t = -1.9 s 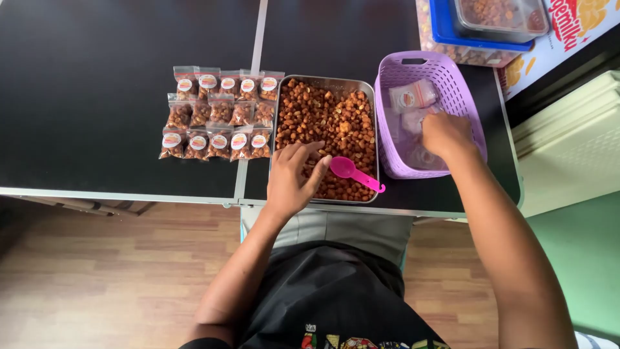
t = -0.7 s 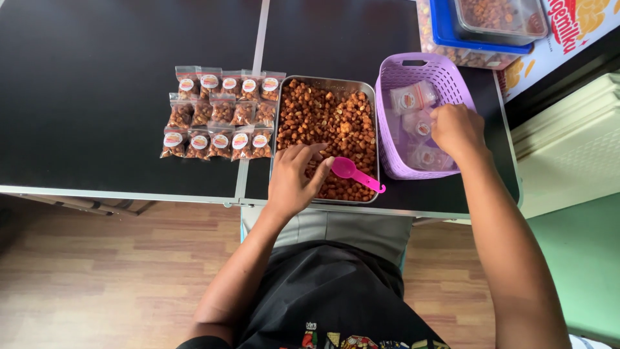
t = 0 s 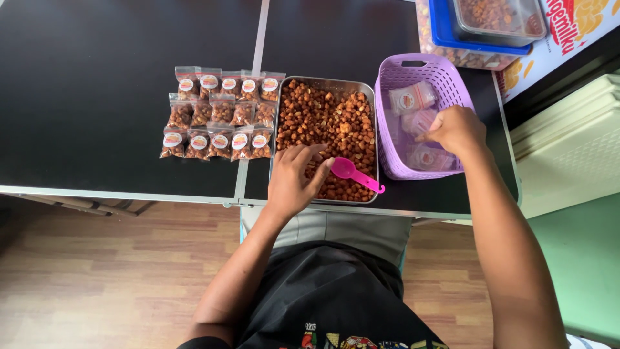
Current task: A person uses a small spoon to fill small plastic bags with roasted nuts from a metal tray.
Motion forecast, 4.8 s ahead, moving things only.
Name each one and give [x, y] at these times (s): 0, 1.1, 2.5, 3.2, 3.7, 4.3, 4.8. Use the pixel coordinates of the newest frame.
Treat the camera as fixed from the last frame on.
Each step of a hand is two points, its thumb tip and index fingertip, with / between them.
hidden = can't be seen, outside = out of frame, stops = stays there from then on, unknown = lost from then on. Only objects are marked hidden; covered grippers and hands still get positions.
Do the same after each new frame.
small clear zip bag with round label: [426, 130] [329, 147] [329, 166] [325, 171] [324, 173] [324, 181] [324, 182]
left hand: [330, 163]/[325, 149] [325, 154]/[328, 156] [330, 162]/[329, 158] [331, 176]/[330, 164] [341, 184]/[343, 169] [341, 200]/[340, 167] [342, 200]/[345, 171]
right hand: [424, 135]/[428, 133] [339, 170]/[335, 172] [331, 175]/[342, 162] [333, 178]/[328, 175] [333, 178]/[332, 173] [324, 184]/[323, 174] [323, 187]/[323, 177]

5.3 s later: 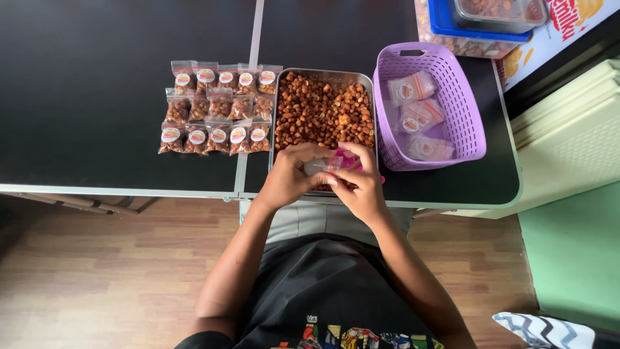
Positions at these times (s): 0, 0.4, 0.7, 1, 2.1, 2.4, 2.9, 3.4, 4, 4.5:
pink plastic measuring spoon: [351, 163] [351, 163] [351, 163] [351, 163] [331, 176] [305, 185] [322, 164] [305, 181] [342, 162] [338, 174]
small clear zip bag with round label: [321, 167] [321, 168] [321, 169] [318, 164] [294, 138] [295, 140] [293, 139] [294, 140] [295, 141] [301, 145]
left hand: [336, 181]/[335, 153] [341, 184]/[334, 159] [341, 183]/[338, 158] [333, 179]/[334, 151] [308, 152]/[297, 122] [309, 152]/[297, 122] [307, 152]/[296, 123] [306, 152]/[295, 123] [309, 153]/[300, 125] [315, 159]/[306, 128]
right hand: [329, 174]/[328, 171] [327, 175]/[326, 164] [327, 176]/[328, 164] [334, 176]/[335, 161] [343, 180]/[339, 177] [312, 191]/[307, 191] [331, 169]/[330, 172] [311, 184]/[307, 180] [352, 168]/[349, 166] [352, 177]/[348, 174]

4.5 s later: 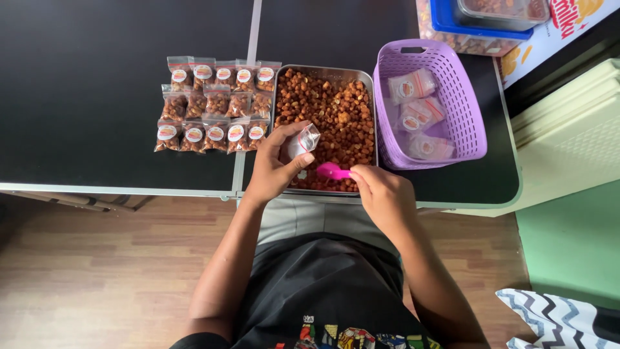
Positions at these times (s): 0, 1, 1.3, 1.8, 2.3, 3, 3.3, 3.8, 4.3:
pink plastic measuring spoon: [340, 174] [368, 155] [365, 155] [358, 158] [358, 157] [367, 153] [359, 158] [343, 159] [364, 148]
small clear zip bag with round label: [301, 142] [312, 150] [312, 150] [314, 153] [314, 151] [316, 153] [314, 155] [314, 156] [313, 146]
left hand: [316, 157]/[306, 125] [324, 169]/[318, 135] [325, 168]/[318, 136] [326, 169]/[320, 137] [327, 167]/[320, 136] [331, 168]/[323, 135] [332, 171]/[323, 137] [332, 172]/[324, 136] [315, 151]/[320, 137]
right hand: [353, 175]/[349, 172] [383, 155]/[379, 152] [379, 153]/[374, 150] [375, 154]/[371, 152] [377, 155]/[373, 155] [398, 154]/[393, 152] [384, 159]/[379, 156] [354, 170]/[344, 160] [381, 165]/[376, 154]

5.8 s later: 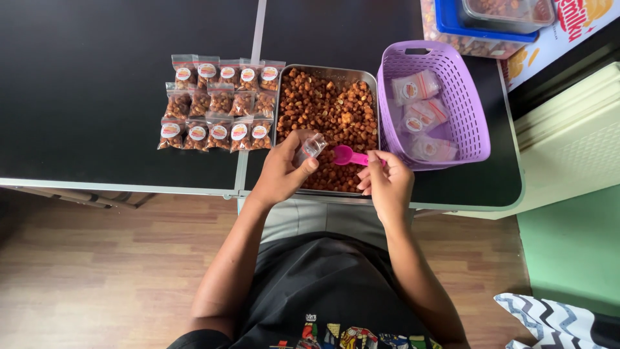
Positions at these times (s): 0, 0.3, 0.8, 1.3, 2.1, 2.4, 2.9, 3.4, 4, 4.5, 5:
pink plastic measuring spoon: [356, 157] [350, 157] [350, 156] [348, 156] [365, 149] [355, 153] [344, 157] [357, 152] [360, 170] [359, 178] [347, 172]
left hand: [317, 159]/[317, 139] [322, 163]/[315, 137] [325, 163]/[315, 134] [326, 164]/[317, 135] [330, 166]/[318, 135] [335, 168]/[322, 134] [334, 172]/[323, 139] [325, 159]/[321, 132] [319, 158]/[309, 125] [325, 161]/[313, 128] [314, 153]/[310, 128]
right hand: [370, 156]/[367, 154] [366, 153]/[363, 152] [367, 153]/[363, 152] [367, 150]/[364, 149] [397, 155]/[391, 149] [378, 162]/[376, 154] [355, 176]/[350, 164] [376, 173]/[372, 163] [374, 175]/[372, 166] [370, 178]/[366, 171] [361, 170]/[358, 166]

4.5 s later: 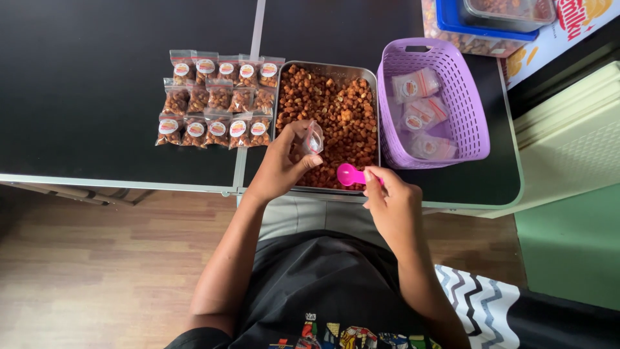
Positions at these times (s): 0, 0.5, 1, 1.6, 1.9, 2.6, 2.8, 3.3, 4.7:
pink plastic measuring spoon: [358, 176] [346, 170] [343, 169] [352, 167] [363, 162] [369, 154] [365, 155] [360, 159] [372, 149]
small clear zip bag with round label: [309, 141] [306, 138] [305, 140] [308, 141] [313, 146] [320, 153] stops
left hand: [324, 159]/[312, 126] [313, 151]/[309, 126] [313, 152]/[310, 125] [317, 155]/[313, 128] [325, 161]/[319, 131] [335, 174]/[327, 134] [334, 175]/[327, 135] [332, 176]/[327, 136] [325, 178]/[326, 134]
right hand: [369, 176]/[366, 170] [361, 168]/[357, 164] [363, 163]/[359, 162] [373, 162]/[368, 160] [391, 161]/[386, 155] [398, 155]/[393, 148] [392, 158]/[387, 151] [377, 163]/[375, 155] [392, 160]/[391, 151]

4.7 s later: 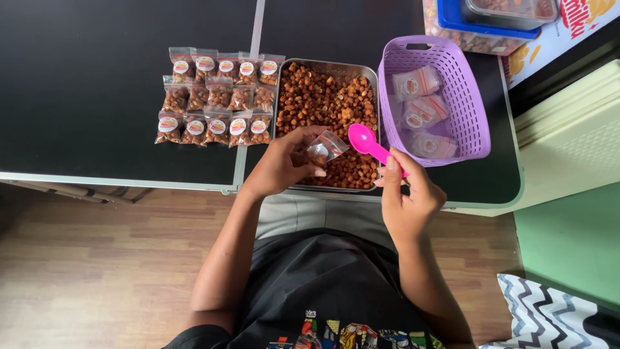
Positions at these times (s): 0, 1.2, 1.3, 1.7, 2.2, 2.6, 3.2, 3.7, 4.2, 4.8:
pink plastic measuring spoon: [373, 147] [369, 156] [369, 157] [367, 159] [366, 159] [366, 160] [364, 161] [349, 163] [344, 146] [342, 143]
small clear zip bag with round label: [324, 149] [314, 139] [314, 139] [311, 139] [304, 139] [294, 132] [295, 143] [290, 138] [298, 136] [299, 137]
left hand: [326, 176]/[327, 132] [324, 166]/[316, 121] [325, 170]/[317, 123] [318, 156]/[318, 133] [316, 149]/[317, 133] [304, 137]/[310, 115] [319, 164]/[305, 123] [306, 148]/[295, 120] [312, 147]/[301, 126] [310, 150]/[301, 128]
right hand: [393, 159]/[393, 149] [383, 161]/[381, 154] [381, 161]/[380, 154] [378, 162]/[377, 154] [379, 163]/[377, 155] [379, 163]/[377, 156] [378, 164]/[376, 156] [361, 166]/[359, 158] [354, 149]/[353, 143] [359, 139]/[356, 136]

